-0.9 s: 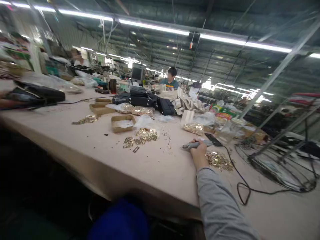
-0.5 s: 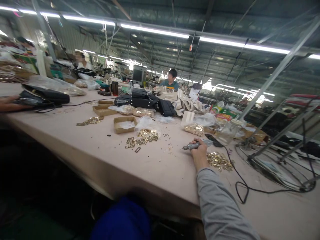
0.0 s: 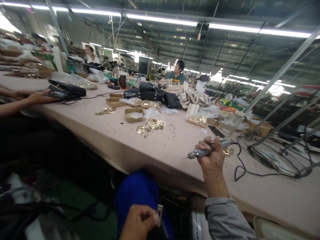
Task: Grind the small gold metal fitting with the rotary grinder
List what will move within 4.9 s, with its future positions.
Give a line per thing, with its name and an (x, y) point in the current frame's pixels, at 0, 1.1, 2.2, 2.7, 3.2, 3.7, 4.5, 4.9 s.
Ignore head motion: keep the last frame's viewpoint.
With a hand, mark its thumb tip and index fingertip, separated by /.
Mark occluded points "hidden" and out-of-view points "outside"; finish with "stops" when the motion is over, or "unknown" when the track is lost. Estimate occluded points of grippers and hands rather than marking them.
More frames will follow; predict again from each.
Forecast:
grey corded rotary grinder: (210, 149) (212, 154) (213, 156) (212, 156) (213, 157) (214, 161) (198, 195) (197, 197)
small rectangular gold metal fitting: (159, 215) (162, 220) (162, 221) (161, 221) (160, 222) (160, 223) stops
left hand: (160, 217)/(156, 226) (162, 222)/(159, 231) (162, 222)/(159, 231) (161, 222)/(159, 231) (160, 223)/(157, 231) (160, 222)/(157, 231) (161, 226)/(162, 231) (161, 228)/(162, 233)
right hand: (216, 139)/(212, 142) (210, 145)/(211, 148) (209, 149)/(214, 151) (208, 149)/(212, 151) (209, 150)/(212, 151) (213, 153)/(214, 154) (198, 188)/(197, 184) (195, 189)/(195, 185)

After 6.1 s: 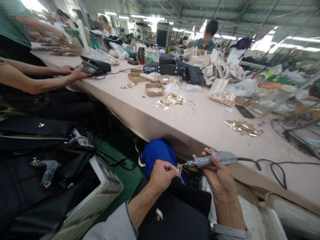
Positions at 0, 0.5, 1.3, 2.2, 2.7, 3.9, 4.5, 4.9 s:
grey corded rotary grinder: (213, 160) (215, 162) (220, 164) (230, 163) (230, 159) (224, 162) (220, 165) (216, 166)
left hand: (178, 171)/(178, 175) (179, 169)/(178, 178) (179, 170)/(177, 181) (182, 176)/(179, 181) (183, 178)/(180, 180) (182, 176)/(179, 180) (181, 178)/(180, 180) (182, 180)/(182, 179)
right hand: (212, 153)/(212, 152) (214, 155)/(214, 153) (219, 158)/(218, 155) (219, 158)/(224, 151) (208, 162)/(216, 146) (218, 157)/(221, 151) (219, 157)/(218, 155) (213, 157)/(213, 157)

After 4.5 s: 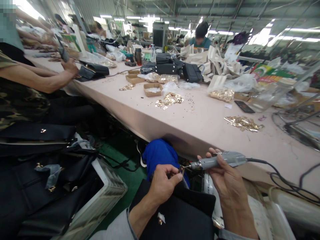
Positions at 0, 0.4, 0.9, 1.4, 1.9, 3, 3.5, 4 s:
grey corded rotary grinder: (220, 161) (216, 162) (221, 162) (224, 164) (226, 166) (227, 168) (229, 168) (231, 167)
right hand: (218, 153)/(218, 152) (213, 153)/(213, 154) (218, 155)/(220, 152) (213, 160)/(219, 151) (208, 164)/(217, 153) (206, 165)/(217, 153) (212, 163)/(222, 153) (216, 160)/(226, 154)

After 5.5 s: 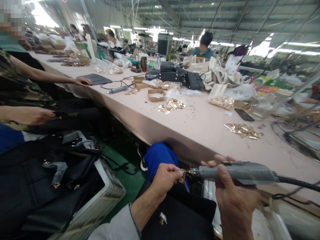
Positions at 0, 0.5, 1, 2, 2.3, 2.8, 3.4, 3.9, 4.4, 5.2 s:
grey corded rotary grinder: (233, 173) (232, 172) (234, 173) (233, 173) (236, 174) (229, 171) (222, 169) (223, 170) (224, 170) (232, 170)
right hand: (221, 165)/(229, 159) (220, 165)/(229, 159) (221, 166)/(230, 160) (221, 164)/(229, 160) (224, 166)/(231, 160) (223, 163)/(227, 160) (219, 161)/(220, 160) (219, 161)/(220, 160) (220, 162)/(222, 160) (226, 163)/(228, 159)

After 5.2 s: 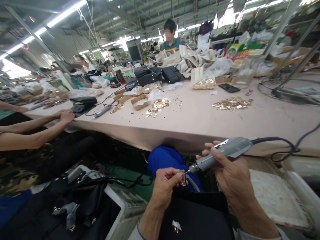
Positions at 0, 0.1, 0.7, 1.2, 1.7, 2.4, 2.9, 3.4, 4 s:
grey corded rotary grinder: (222, 153) (222, 152) (223, 153) (223, 154) (224, 154) (227, 156) (226, 157) (229, 158) (222, 161)
right hand: (212, 148)/(217, 143) (213, 148)/(218, 142) (212, 150)/(218, 142) (212, 150)/(218, 143) (212, 150)/(218, 143) (210, 155)/(217, 146) (208, 156)/(215, 147) (208, 155)/(219, 146) (202, 159)/(211, 149)

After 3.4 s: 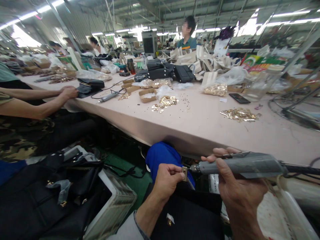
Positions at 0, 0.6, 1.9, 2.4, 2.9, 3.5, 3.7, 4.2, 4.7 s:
grey corded rotary grinder: (238, 165) (230, 166) (227, 169) (229, 169) (229, 169) (230, 170) (229, 169) (223, 165) (222, 163)
right hand: (217, 158)/(228, 151) (210, 161)/(219, 153) (205, 162)/(216, 155) (207, 160)/(219, 154) (207, 160)/(217, 155) (204, 162)/(216, 154) (204, 162)/(217, 154) (199, 159)/(208, 153) (200, 158)/(210, 150)

